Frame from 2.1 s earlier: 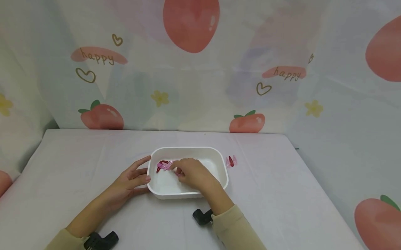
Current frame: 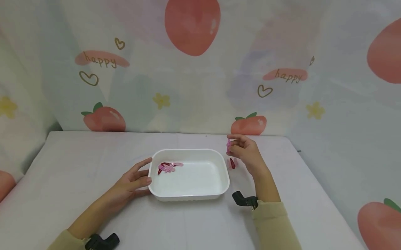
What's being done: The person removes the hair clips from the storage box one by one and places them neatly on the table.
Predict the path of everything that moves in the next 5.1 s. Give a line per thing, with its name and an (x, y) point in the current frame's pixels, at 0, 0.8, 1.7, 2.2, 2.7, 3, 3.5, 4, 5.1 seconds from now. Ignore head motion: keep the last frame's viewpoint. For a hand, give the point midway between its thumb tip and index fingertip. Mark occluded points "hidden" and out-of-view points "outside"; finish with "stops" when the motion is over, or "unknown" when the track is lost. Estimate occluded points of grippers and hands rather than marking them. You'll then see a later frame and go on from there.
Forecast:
bright pink hair clip: (229, 146) (240, 151) (242, 155) (242, 157) (239, 160) stops
right hand: (235, 142) (246, 145) (249, 150) (248, 153) (247, 156) (245, 152) (229, 145) (205, 155) (176, 160)

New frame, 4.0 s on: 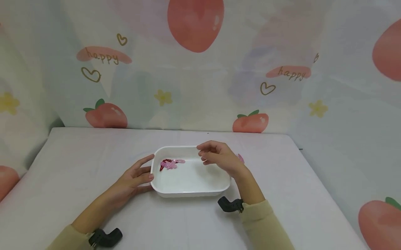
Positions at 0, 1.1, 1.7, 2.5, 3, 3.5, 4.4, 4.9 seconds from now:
light pink hair clip: hidden hidden hidden (171, 166) (177, 154) (181, 147) (204, 151) (227, 146)
right hand: (206, 152) (178, 157) (179, 169) (177, 167) (180, 154) (185, 146) (208, 148) (231, 142)

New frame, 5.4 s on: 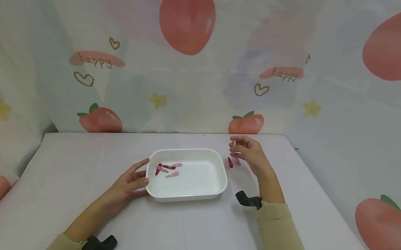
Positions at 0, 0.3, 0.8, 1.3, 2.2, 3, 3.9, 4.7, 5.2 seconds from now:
light pink hair clip: (234, 147) (238, 147) (242, 151) (242, 156) (241, 158) stops
right hand: (238, 142) (242, 142) (248, 145) (248, 150) (248, 154) (240, 143) (202, 157) (183, 147) (176, 155)

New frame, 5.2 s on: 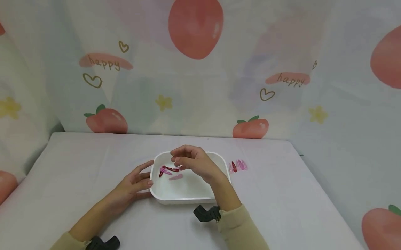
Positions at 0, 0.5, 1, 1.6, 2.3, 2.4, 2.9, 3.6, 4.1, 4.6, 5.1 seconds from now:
light pink hair clip: (177, 177) (177, 177) (177, 177) (176, 177) (173, 170) (174, 168) (177, 161) (191, 157) (212, 157) (225, 153) (236, 152)
right hand: (181, 157) (178, 162) (179, 169) (180, 179) (180, 169) (180, 165) (181, 155) (196, 152) (216, 152) (230, 147) (241, 146)

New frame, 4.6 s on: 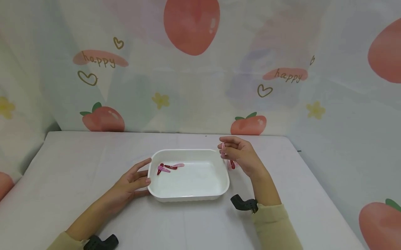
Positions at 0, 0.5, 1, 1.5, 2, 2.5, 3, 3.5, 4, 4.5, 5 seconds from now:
light pink hair clip: (223, 150) (234, 149) (243, 151) (248, 155) (247, 159) stops
right hand: (228, 145) (239, 143) (249, 145) (253, 149) (254, 154) (253, 153) (236, 143) (209, 151) (189, 150) (188, 163) (189, 166)

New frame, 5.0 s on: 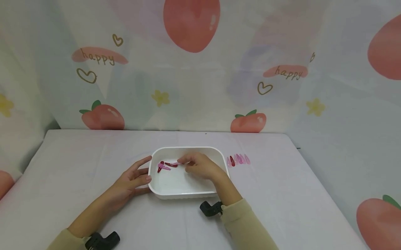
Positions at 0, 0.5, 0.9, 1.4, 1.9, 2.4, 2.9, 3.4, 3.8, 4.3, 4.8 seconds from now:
light pink hair clip: (177, 163) (181, 175) (185, 173) (182, 162) (190, 151) (206, 146) (215, 141) (220, 141) (227, 146) (240, 146) (249, 150)
dark red hair clip: (171, 165) (177, 176) stops
right hand: (189, 164) (190, 172) (191, 172) (186, 159) (196, 148) (210, 141) (219, 137) (224, 137) (232, 142) (245, 141) (254, 145)

